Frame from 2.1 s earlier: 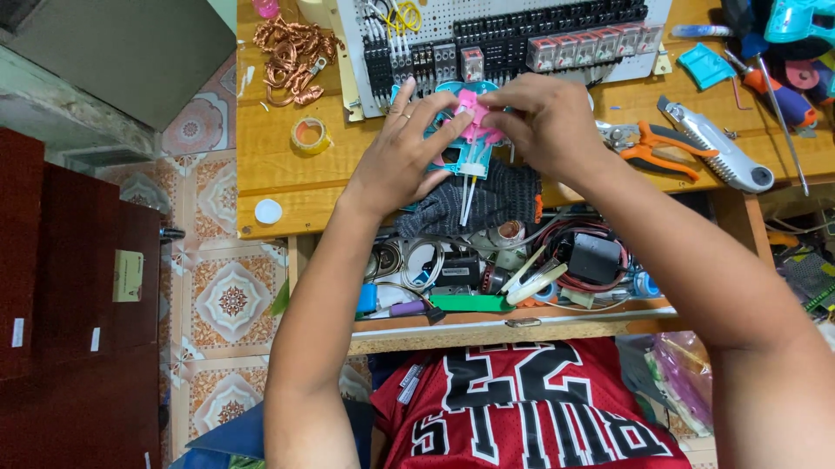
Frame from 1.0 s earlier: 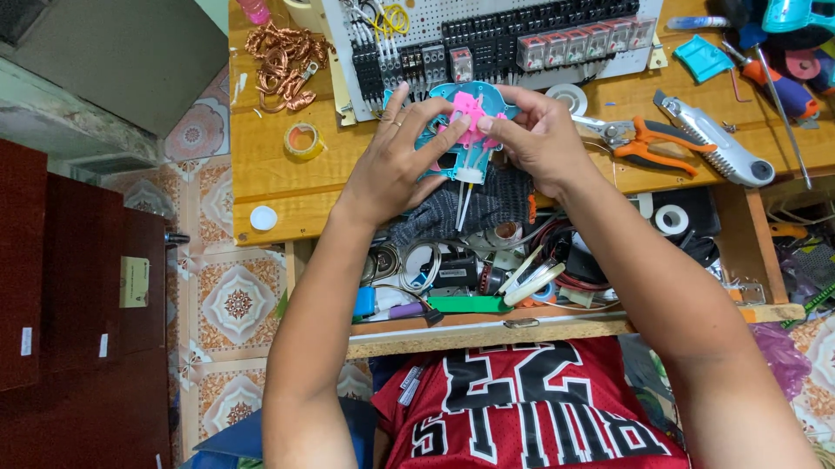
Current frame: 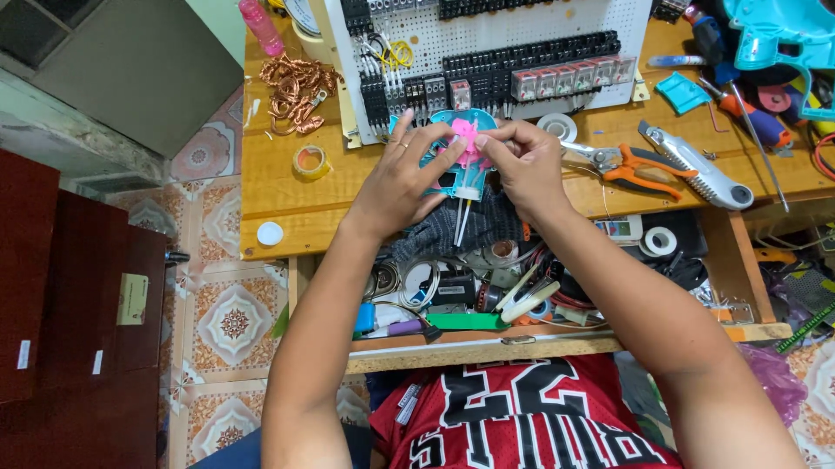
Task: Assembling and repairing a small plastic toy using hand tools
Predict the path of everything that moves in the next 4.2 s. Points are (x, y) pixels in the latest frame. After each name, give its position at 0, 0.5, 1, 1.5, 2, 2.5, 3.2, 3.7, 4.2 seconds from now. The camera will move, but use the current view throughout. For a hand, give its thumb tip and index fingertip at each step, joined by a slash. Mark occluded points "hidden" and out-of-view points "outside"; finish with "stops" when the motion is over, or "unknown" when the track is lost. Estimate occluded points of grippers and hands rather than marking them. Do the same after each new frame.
turquoise and pink toy bubble gun: (455, 146) (455, 144) (454, 146) (452, 147) (449, 159) (442, 170) stops
left hand: (445, 194)/(466, 145) (445, 193)/(464, 144) (444, 194)/(465, 141) (441, 198)/(466, 143) (441, 202)/(462, 137) (60, 288)/(131, 118) (206, 348)/(144, 293) (245, 330)/(219, 287) (385, 207)/(364, 168)
right hand: (476, 135)/(480, 129) (475, 135)/(479, 132) (491, 133)/(504, 113) (488, 142)/(492, 117) (486, 142)/(492, 123) (548, 123)/(535, 113) (669, 314)/(673, 289) (645, 356)/(640, 337) (642, 362)/(638, 335)

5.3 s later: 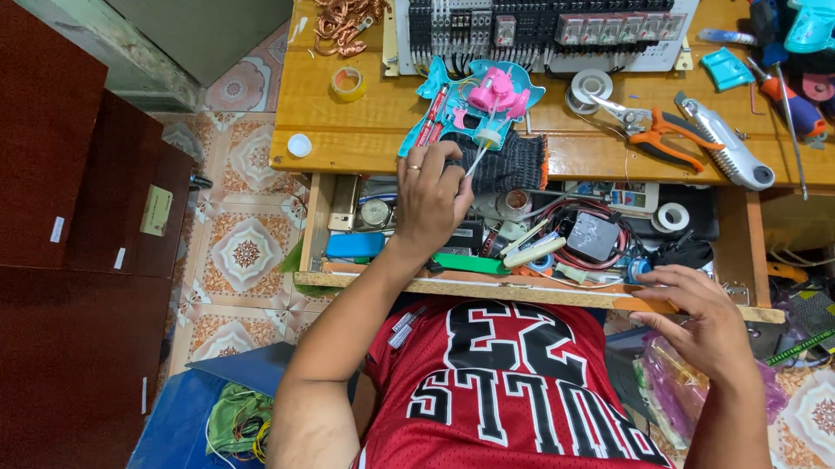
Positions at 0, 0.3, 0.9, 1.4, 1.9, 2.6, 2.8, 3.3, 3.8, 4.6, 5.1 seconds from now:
orange-handled wire cutters: (652, 129) (652, 129) (652, 129) (652, 129) (641, 122) (629, 170) (603, 211) (512, 217) (502, 200) (514, 207) (673, 147)
left hand: (464, 176)/(457, 184) (471, 181)/(461, 186) (476, 181)/(462, 181) (476, 181)/(459, 176) (476, 183)/(462, 181) (470, 180)/(461, 180) (467, 173)/(458, 178) (463, 166)/(457, 169) (463, 163)/(458, 167) (457, 160)/(452, 163) (282, 108)/(278, 108)
right hand: (635, 320)/(637, 295) (636, 321)/(637, 296) (634, 320)/(636, 295) (665, 268)/(671, 243) (651, 146)/(651, 93) (622, 187)/(603, 168) (576, 237)/(544, 197) (508, 242)/(487, 216) (494, 223)/(486, 218) (507, 234)/(485, 212) (641, 165)/(654, 131)

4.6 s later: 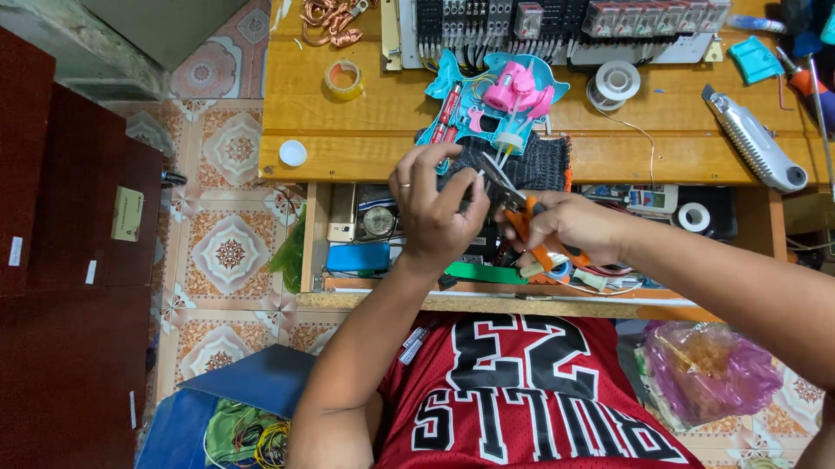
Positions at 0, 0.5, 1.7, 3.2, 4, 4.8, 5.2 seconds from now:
orange-handled wire cutters: (524, 211) (688, 144) (677, 138) (692, 146) stops
left hand: (475, 175)/(470, 179) (268, 117)/(263, 118) (287, 284)/(277, 267) (372, 311)/(370, 319) (370, 329)/(373, 333) (210, 282)/(216, 267) (423, 129)/(416, 98)
right hand: (526, 249)/(500, 224) (665, 168)/(678, 130) (662, 162)/(694, 126) (605, 327)/(599, 321) (617, 346)/(613, 343) (685, 361)/(666, 324) (599, 144)/(602, 112)

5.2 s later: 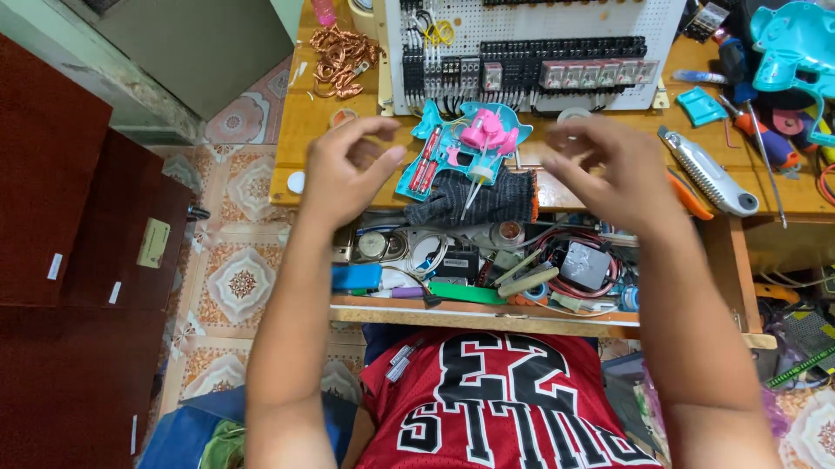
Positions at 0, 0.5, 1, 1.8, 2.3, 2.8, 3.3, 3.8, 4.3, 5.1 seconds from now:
turquoise and pink toy bubble gun: (465, 143) (465, 140) (464, 139) (423, 116) (219, 64) (212, 62) (217, 59) (221, 63) (257, 61) (376, 80)
small pink bottle: (324, 12) (324, 12) (324, 12) (324, 12) (324, 12) (324, 12) outside outside (385, 59) (436, 171)
left hand: (400, 151)/(396, 128) (416, 142)/(419, 137) (419, 142)/(426, 142) (362, 113)/(401, 139) (201, 103)/(235, 108) (211, 112)/(236, 110) (222, 112)/(238, 102) (236, 115)/(242, 108) (262, 119)/(269, 104) (368, 130)/(369, 114)
right hand: (547, 165)/(549, 140) (512, 160)/(525, 117) (507, 156)/(523, 114) (471, 124)/(477, 69) outside outside (303, 6)/outside outside (351, 66)/(357, 46) (418, 178)/(424, 145)

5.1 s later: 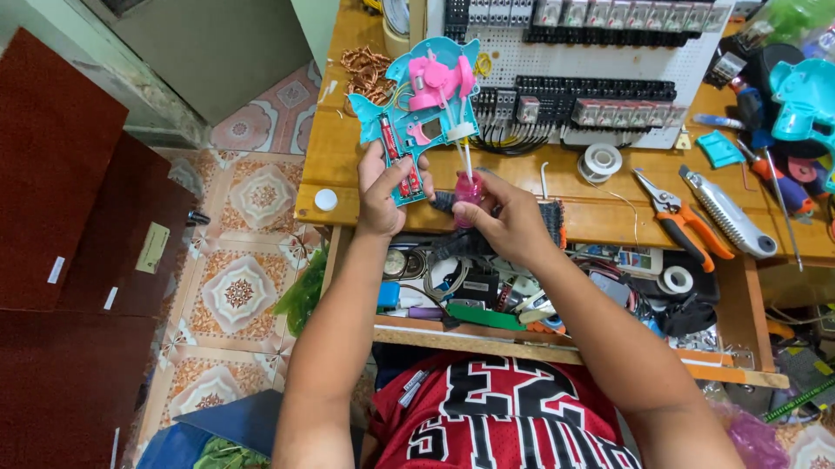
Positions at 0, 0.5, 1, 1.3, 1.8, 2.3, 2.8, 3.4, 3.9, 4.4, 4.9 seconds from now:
turquoise and pink toy bubble gun: (420, 109) (455, 126) stops
small pink bottle: (467, 199) (485, 190) (487, 190) (485, 188) (485, 189) (485, 187) (487, 188) (486, 188) (487, 189) (481, 190) (480, 190)
left hand: (411, 159)/(411, 142) (441, 173)/(439, 158) (444, 175)/(443, 161) (442, 173)/(440, 159) (444, 173)/(441, 160) (444, 171)/(442, 160) (444, 166)/(441, 163) (447, 156)/(443, 168) (447, 156)/(442, 170) (448, 158)/(438, 172) (439, 156)/(433, 174)
right hand: (455, 207)/(461, 175) (475, 189)/(474, 178) (478, 184)/(490, 175) (489, 174)/(480, 174) (488, 175)/(481, 177) (491, 174)/(484, 175) (486, 177)/(483, 177) (485, 177)/(484, 175) (486, 177)/(483, 178) (470, 193)/(480, 178) (470, 195)/(479, 179)

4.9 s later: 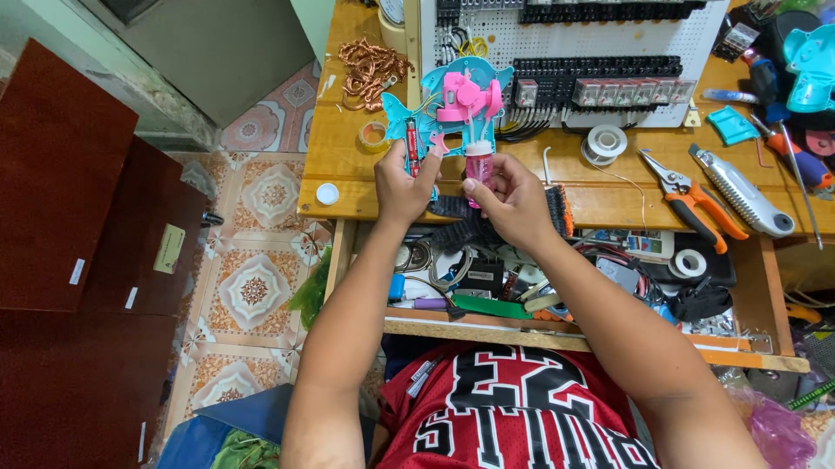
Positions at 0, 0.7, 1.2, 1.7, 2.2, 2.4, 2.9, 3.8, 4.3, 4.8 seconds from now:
turquoise and pink toy bubble gun: (447, 117) (448, 115) (448, 116) (451, 114) (459, 121) (460, 121) (468, 126) stops
small pink bottle: (478, 180) (478, 179) (477, 180) (481, 181) (486, 189) (487, 190) (490, 196) stops
right hand: (467, 185)/(476, 169) (467, 184)/(475, 164) (468, 185)/(475, 166) (480, 172)/(482, 161) (501, 156)/(507, 145) (504, 154)/(509, 142) (565, 130)/(550, 115) (581, 132)/(557, 105) stops

